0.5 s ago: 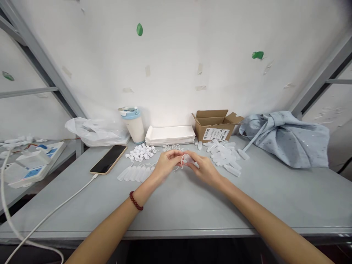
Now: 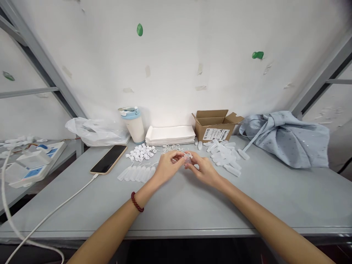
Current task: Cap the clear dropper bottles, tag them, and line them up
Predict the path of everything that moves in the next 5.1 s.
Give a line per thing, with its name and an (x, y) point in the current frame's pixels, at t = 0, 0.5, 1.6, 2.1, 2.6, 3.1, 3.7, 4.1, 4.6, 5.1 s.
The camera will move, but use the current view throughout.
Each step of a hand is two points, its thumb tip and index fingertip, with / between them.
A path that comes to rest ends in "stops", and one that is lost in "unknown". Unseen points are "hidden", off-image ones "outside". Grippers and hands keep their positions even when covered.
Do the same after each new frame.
clear dropper bottle: (188, 160) (188, 159) (182, 163) (164, 173) (161, 174) (164, 173) (167, 173) (167, 173) (168, 170) (164, 174)
thin white needle-tip cap: (186, 154) (186, 153) (181, 155) hidden hidden hidden hidden (165, 166) stops
left hand: (187, 157)/(188, 157) (185, 158)/(189, 152) (181, 169)/(185, 157) (163, 180)/(168, 166) (161, 181)/(168, 170) (164, 179)/(170, 167) (175, 159)/(177, 162) (177, 152)/(177, 155) (170, 180)/(169, 165) (165, 183)/(166, 170)
right hand: (187, 164)/(183, 154) (189, 158)/(180, 156) (187, 160)/(182, 159) (177, 179)/(169, 172) (181, 169)/(174, 166) (194, 154)/(187, 153) (208, 145)/(203, 144) (206, 148)/(201, 148) (203, 149)/(198, 150) (203, 150)/(198, 150)

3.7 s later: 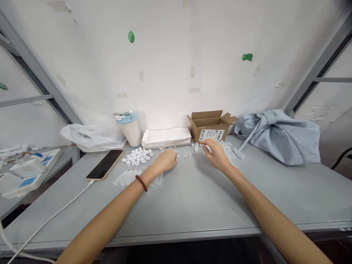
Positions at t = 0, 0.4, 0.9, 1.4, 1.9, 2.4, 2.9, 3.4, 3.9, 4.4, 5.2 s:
clear dropper bottle: (159, 179) (159, 179) (164, 173) (160, 177) stops
clear dropper bottle: (196, 147) (196, 147) (196, 147) (196, 147) (196, 147) (196, 147) (196, 147) (196, 147) (196, 148) (196, 151) (195, 155)
left hand: (172, 161)/(174, 165) (174, 154)/(174, 158) (166, 184)/(165, 168) (162, 186)/(163, 173) (160, 187)/(162, 172) (170, 164)/(171, 162) (169, 139)/(172, 140) (164, 141)/(166, 140) (162, 145)/(164, 144) (164, 150)/(165, 151) (167, 158)/(173, 159)
right hand: (203, 146)/(199, 146) (202, 149)/(197, 149) (199, 150)/(194, 151) (199, 151)/(195, 152) (199, 152)/(195, 152) (203, 150)/(198, 150) (202, 153)/(196, 149) (199, 153)/(194, 151) (198, 154)/(196, 151) (199, 153)/(198, 154) (195, 157)/(195, 157)

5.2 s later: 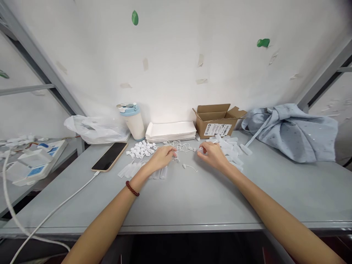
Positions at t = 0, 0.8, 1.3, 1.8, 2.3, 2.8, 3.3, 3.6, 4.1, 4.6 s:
clear dropper bottle: (201, 150) (197, 150) (192, 152) (188, 156) (187, 156) (187, 156) (189, 156) (191, 157) (191, 157) (178, 167)
thin white needle-tip cap: (185, 166) (185, 166) (178, 150) (185, 154) (184, 153) (185, 152) (187, 147) (189, 146) (189, 147) hidden
left hand: (171, 152)/(178, 153) (180, 160)/(186, 157) (177, 152)/(179, 152) (185, 155)/(188, 155) (186, 155)/(184, 153) (186, 155)/(185, 154) (187, 155)/(184, 150) (187, 159)/(193, 150) (191, 166)/(194, 152) (178, 173)/(183, 162)
right hand: (200, 151)/(200, 152) (197, 151)/(197, 151) (192, 155)/(195, 160) (188, 159)/(184, 160) (187, 160)/(185, 154) (188, 160)/(185, 152) (190, 154)/(186, 153) (192, 153)/(185, 152) (193, 152)/(185, 150) (186, 159)/(182, 163)

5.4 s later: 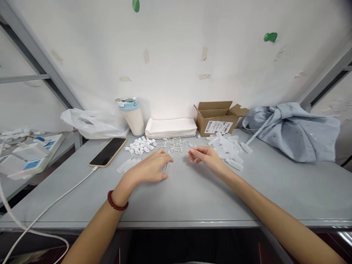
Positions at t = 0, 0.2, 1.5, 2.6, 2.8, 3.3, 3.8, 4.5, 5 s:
clear dropper bottle: hidden hidden hidden (214, 147) (214, 147) (208, 145) (190, 155) (187, 164) (186, 162)
thin white needle-tip cap: hidden hidden hidden hidden (166, 146) (171, 147) (184, 155) (187, 158) (184, 156)
left hand: (167, 175)/(174, 164) (169, 176)/(174, 164) (167, 151)/(170, 151) (172, 148)/(167, 159) (169, 145)/(169, 151) (170, 149)/(173, 150) (181, 156)/(186, 158) (183, 161)/(190, 162) (180, 160)/(186, 160)
right hand: (190, 150)/(189, 155) (190, 151)/(189, 156) (201, 141)/(199, 145) (220, 149)/(211, 148) (223, 150)/(211, 148) (209, 147)/(203, 145) (189, 159)/(188, 154) (186, 162)/(184, 157) (184, 166)/(183, 157)

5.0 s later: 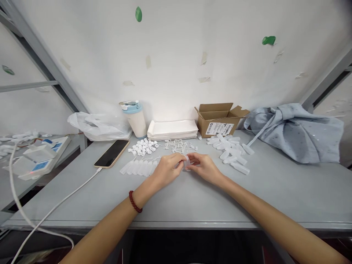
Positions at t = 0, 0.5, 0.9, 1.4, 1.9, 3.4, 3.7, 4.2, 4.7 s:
clear dropper bottle: (187, 164) (187, 164) (187, 166) (178, 170) stops
thin white needle-tip cap: (186, 157) (187, 157) (187, 158) hidden hidden (176, 162) stops
left hand: (181, 161)/(188, 162) (185, 163)/(191, 158) (188, 171)/(192, 160) (179, 179)/(181, 165) (177, 178)/(180, 166) (163, 152)/(173, 150) (167, 154)/(176, 155) stops
right hand: (186, 167)/(184, 158) (184, 164)/(188, 160) (184, 163)/(187, 161) (192, 151)/(193, 154) (195, 148)/(196, 152) (205, 144)/(200, 141) (206, 145)/(198, 140) (204, 140)/(198, 138) (201, 142)/(198, 139)

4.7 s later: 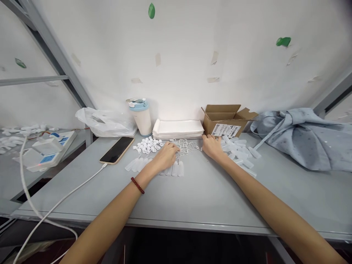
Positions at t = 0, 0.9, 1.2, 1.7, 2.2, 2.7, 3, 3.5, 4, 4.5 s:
clear dropper bottle: (204, 141) (208, 145) (204, 156) (203, 155) (202, 153) (193, 154) (194, 155) (197, 152) (197, 155) (196, 160)
thin white needle-tip cap: hidden hidden hidden (176, 145) (174, 138) (187, 149) (189, 151) (190, 150) hidden hidden
left hand: (173, 153)/(181, 152) (173, 151)/(179, 150) (170, 153)/(179, 153) (171, 149)/(180, 146) (173, 143)/(178, 136) (187, 151)/(187, 150) (188, 152)/(192, 152) (187, 153)/(193, 154) (188, 157)/(196, 151) (194, 166)/(198, 154)
right hand: (207, 143)/(203, 139) (209, 141)/(209, 141) (203, 152)/(202, 154) (199, 158)/(207, 160) (197, 152)/(202, 159) (191, 160)/(195, 164) (191, 160)/(192, 161) (192, 156)/(189, 149) (190, 158)/(191, 153) (191, 156)/(192, 157)

